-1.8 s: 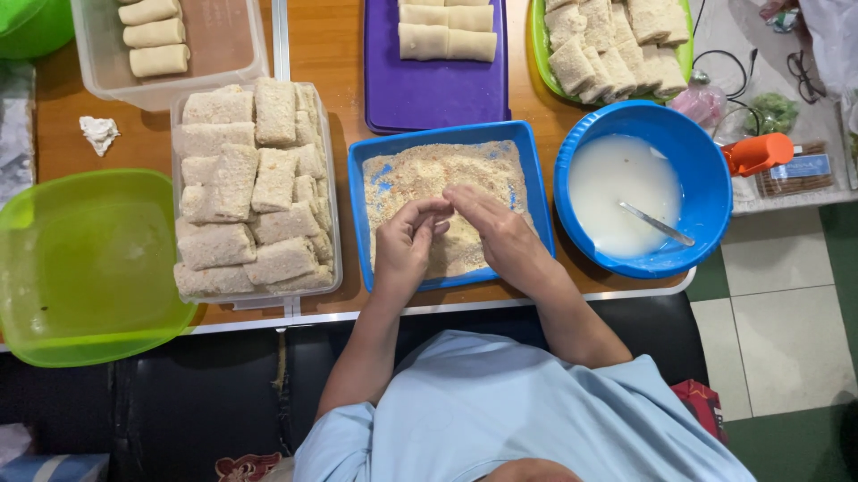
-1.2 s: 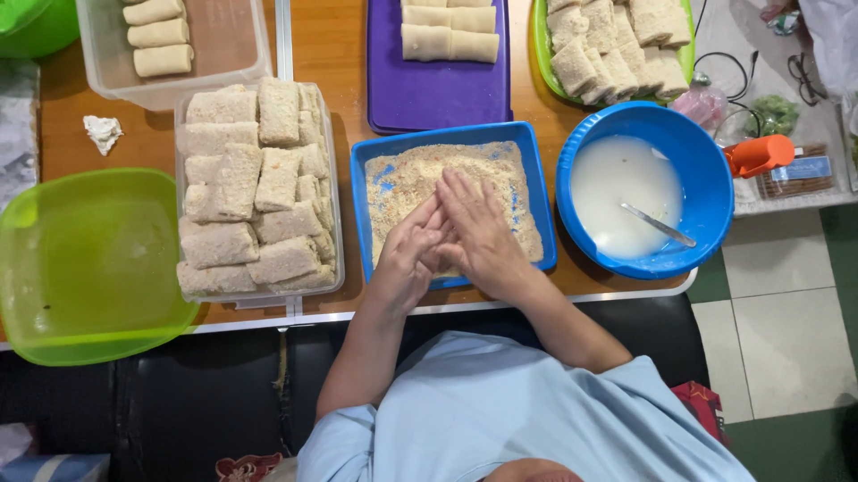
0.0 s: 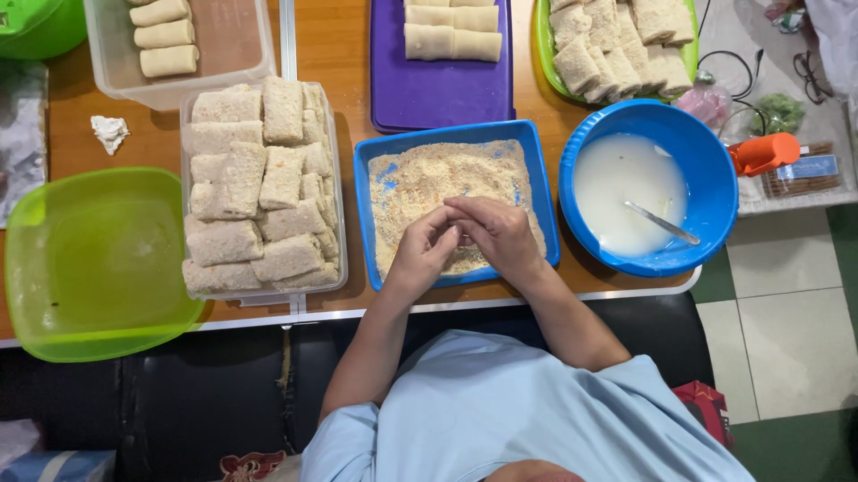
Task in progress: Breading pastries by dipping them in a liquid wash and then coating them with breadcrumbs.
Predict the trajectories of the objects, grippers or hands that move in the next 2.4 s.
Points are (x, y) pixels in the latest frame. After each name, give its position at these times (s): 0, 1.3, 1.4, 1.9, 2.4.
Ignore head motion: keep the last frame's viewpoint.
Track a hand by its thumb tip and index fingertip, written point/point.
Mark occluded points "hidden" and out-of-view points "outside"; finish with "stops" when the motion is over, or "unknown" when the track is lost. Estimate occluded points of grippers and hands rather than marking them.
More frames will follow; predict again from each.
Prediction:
left hand: (457, 229)/(472, 219) (448, 221)/(435, 229) (451, 221)/(438, 230) (451, 217)/(455, 207) (437, 224)/(445, 177)
right hand: (457, 221)/(450, 198) (465, 214)/(485, 212) (466, 213)/(484, 214) (474, 212)/(464, 201) (444, 240)/(451, 177)

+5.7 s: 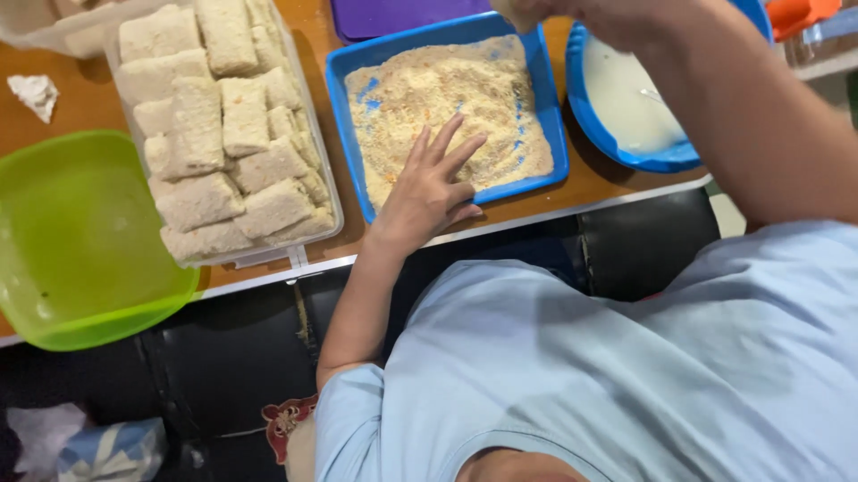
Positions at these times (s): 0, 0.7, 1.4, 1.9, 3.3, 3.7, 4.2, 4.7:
metal fork: (650, 95) (650, 95) (666, 111) (654, 114) hidden (693, 119) (687, 102) (735, 108)
pale rolled pastry: (516, 12) (658, 79) (597, 129) (681, 71) (780, 1) outside outside hidden
left hand: (480, 219)/(462, 204) (512, 207)/(499, 152) (519, 136)/(511, 101) (563, 87)/(553, 57) (639, 32)/(618, 12) (642, 36)/(620, 20) (646, 48)/(629, 24) (648, 78)/(648, 73)
right hand: outside/(535, 0) (580, 108)/(567, 63) (652, 118)/(666, 108) (689, 122)/(681, 120) unknown

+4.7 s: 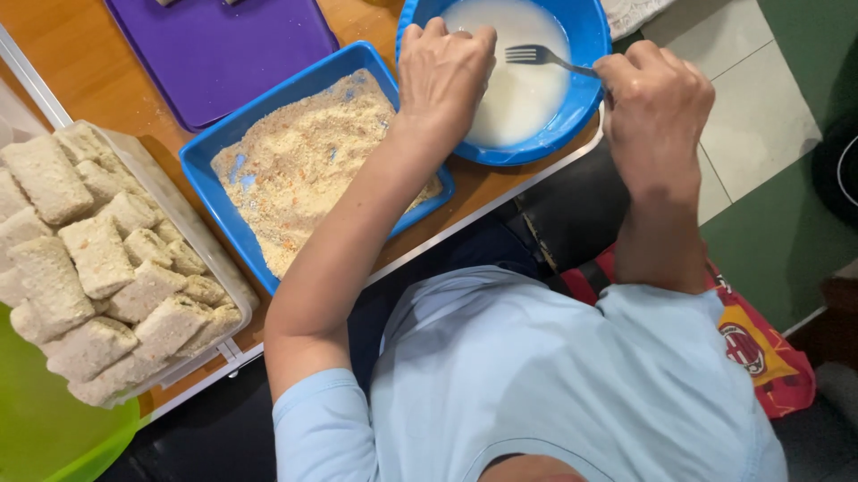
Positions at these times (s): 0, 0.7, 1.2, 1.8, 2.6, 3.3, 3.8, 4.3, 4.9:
metal fork: (563, 63) (564, 69) (560, 69) (555, 58) (530, 84) (536, 77) (517, 96) (555, 68) (514, 94)
left hand: (479, 57)/(476, 53) (459, 58)/(465, 42) unknown
right hand: (622, 84)/(606, 77) (605, 84)/(602, 76) (598, 84)/(599, 75) (593, 59)/(591, 64) (555, 80)/(555, 85) (575, 87)/(576, 88) (566, 96)/(566, 97) (597, 70)/(592, 76) (536, 91)/(538, 94)

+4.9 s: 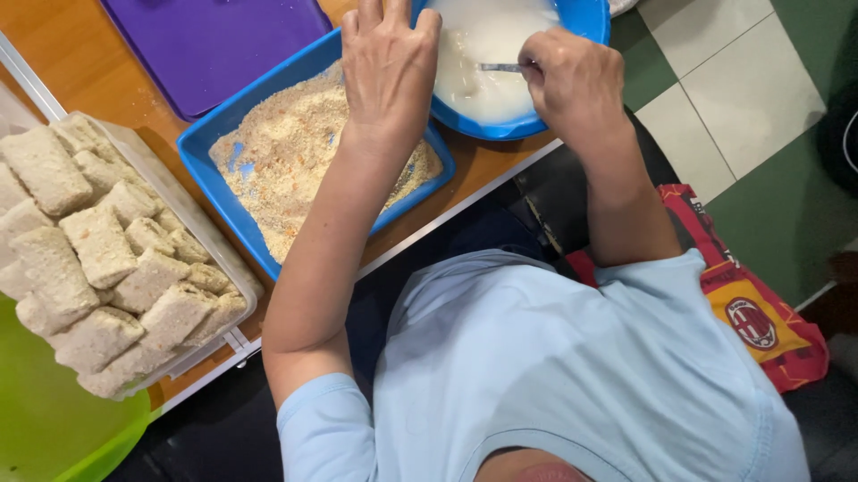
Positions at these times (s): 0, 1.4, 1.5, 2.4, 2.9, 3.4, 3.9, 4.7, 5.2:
metal fork: (507, 67) (522, 90) (524, 91) (524, 96) (524, 93) (527, 70) stops
pale rolled pastry: (460, 70) (466, 92) (469, 92) (482, 102) (485, 105) (491, 88) (492, 53) (497, 31) (506, 23)
left hand: (413, 42)/(419, 29) (461, 107)/(466, 64) (461, 109)/(464, 66) (471, 109)/(478, 83) (472, 109)/(484, 93) (479, 99)/(489, 77) (488, 66)/(493, 32) (491, 43)/(487, 15) (493, 35)/(494, 22)
right hand: (530, 64)/(532, 66) (552, 91)/(549, 78) (554, 93)/(552, 78) (553, 99)/(550, 85) (550, 94)/(548, 84) (541, 72)/(541, 64) (501, 104)/(506, 36) (490, 71)/(497, 46) (488, 58)/(497, 31)

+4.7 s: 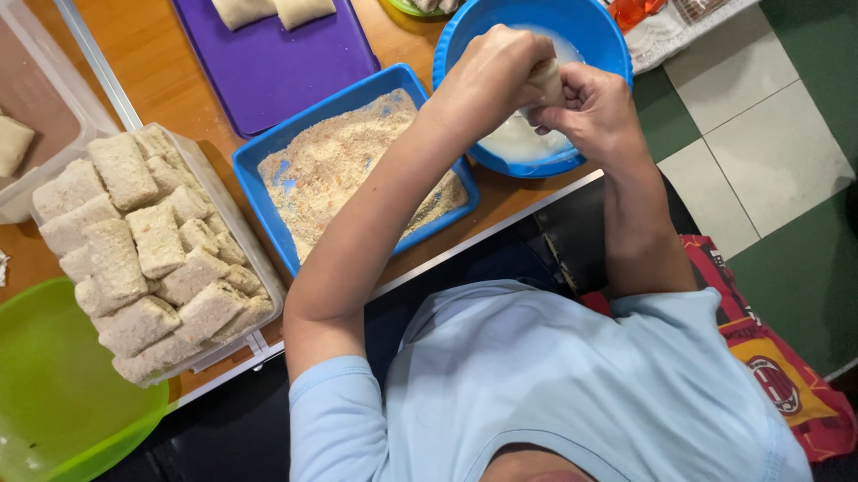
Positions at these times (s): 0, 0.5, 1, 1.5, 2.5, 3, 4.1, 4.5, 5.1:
pale rolled pastry: (543, 83) (553, 77) (542, 85) (541, 81) (542, 84) (531, 80) (329, 173) stops
left hand: (536, 92)/(535, 69) (539, 86)/(542, 75) (534, 81)/(540, 51) (535, 85)/(534, 51) (537, 80)/(536, 53) (517, 83)/(508, 56) (323, 180)/(311, 170) (314, 181)/(303, 172) (313, 194)/(292, 187)
right hand: (532, 117)/(540, 95) (533, 105)/(543, 83) (535, 105)/(532, 79) (535, 105)/(535, 89) (537, 107)/(538, 90) (527, 103)/(526, 79) (335, 167)/(333, 160) (336, 169)/(330, 158) (361, 174)/(351, 146)

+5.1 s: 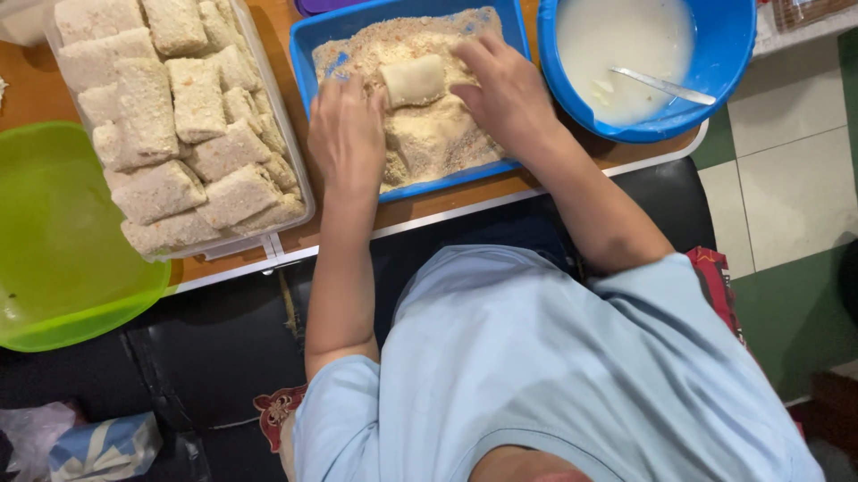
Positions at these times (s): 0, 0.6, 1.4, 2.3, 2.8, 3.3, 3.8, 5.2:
left hand: (383, 102)/(361, 87) (404, 151)/(387, 122) (360, 112)/(356, 69) (371, 55)/(390, 26) (386, 141)/(384, 93) (427, 183)/(377, 121) (416, 169)/(399, 140) (425, 174)/(400, 150)
right hand: (451, 93)/(451, 56) (420, 162)/(411, 115) (429, 100)/(408, 79) (413, 49)/(412, 34) (435, 126)/(406, 90) (487, 115)/(485, 100) (435, 173)/(428, 148) (437, 184)/(434, 144)

